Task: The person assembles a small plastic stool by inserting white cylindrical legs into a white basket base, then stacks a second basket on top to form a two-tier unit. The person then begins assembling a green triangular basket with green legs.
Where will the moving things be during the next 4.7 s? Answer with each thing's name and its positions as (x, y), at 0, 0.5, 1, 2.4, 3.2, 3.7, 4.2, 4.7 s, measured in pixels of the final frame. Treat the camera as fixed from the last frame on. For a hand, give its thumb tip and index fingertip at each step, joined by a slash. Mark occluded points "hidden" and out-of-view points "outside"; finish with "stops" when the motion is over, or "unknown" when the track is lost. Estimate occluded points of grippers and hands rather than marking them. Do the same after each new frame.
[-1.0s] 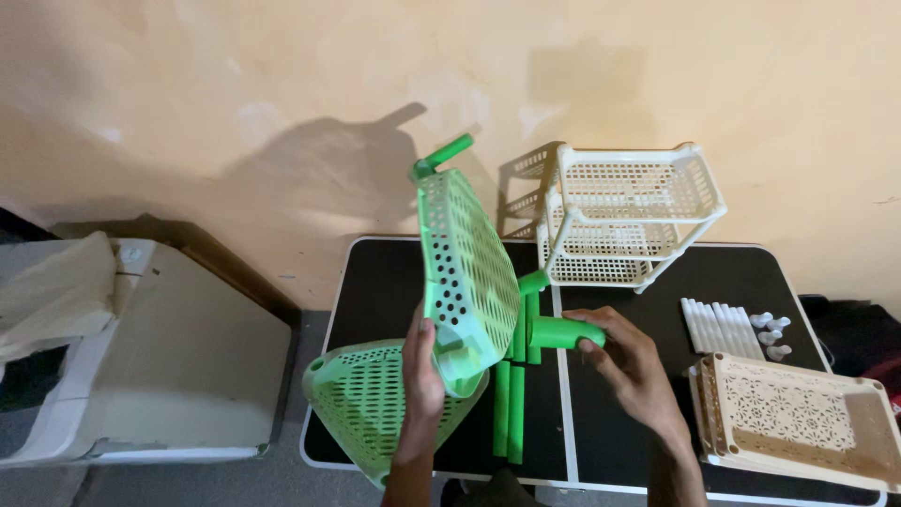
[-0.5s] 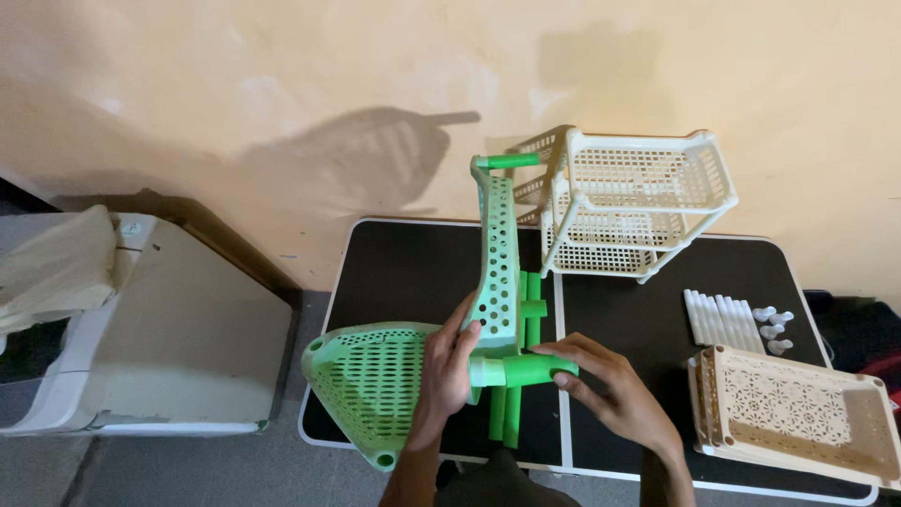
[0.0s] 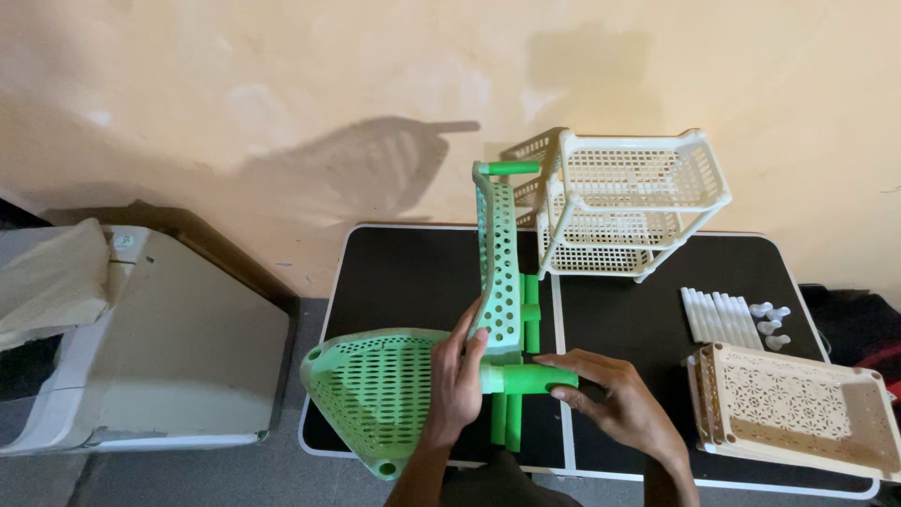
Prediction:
green triangular basket: (498, 275) (482, 270) (480, 273) (599, 327) (546, 356) (549, 357) (550, 358) (493, 323)
short green plastic leg: (539, 379) (521, 388) (508, 382) hidden hidden hidden hidden hidden
left hand: (481, 329)/(488, 298) (478, 343)/(485, 317) (461, 352)/(456, 315) (493, 369)/(492, 340) (442, 385)/(442, 365) (434, 379)/(442, 366) (435, 383)/(443, 365) (395, 399)/(394, 371)
right hand: (553, 398)/(538, 360) (529, 406)/(515, 370) (572, 344)/(549, 318) (622, 396)/(627, 378) (653, 384)/(651, 375) (668, 389)/(653, 381) (670, 388)/(654, 377) (619, 345)/(613, 318)

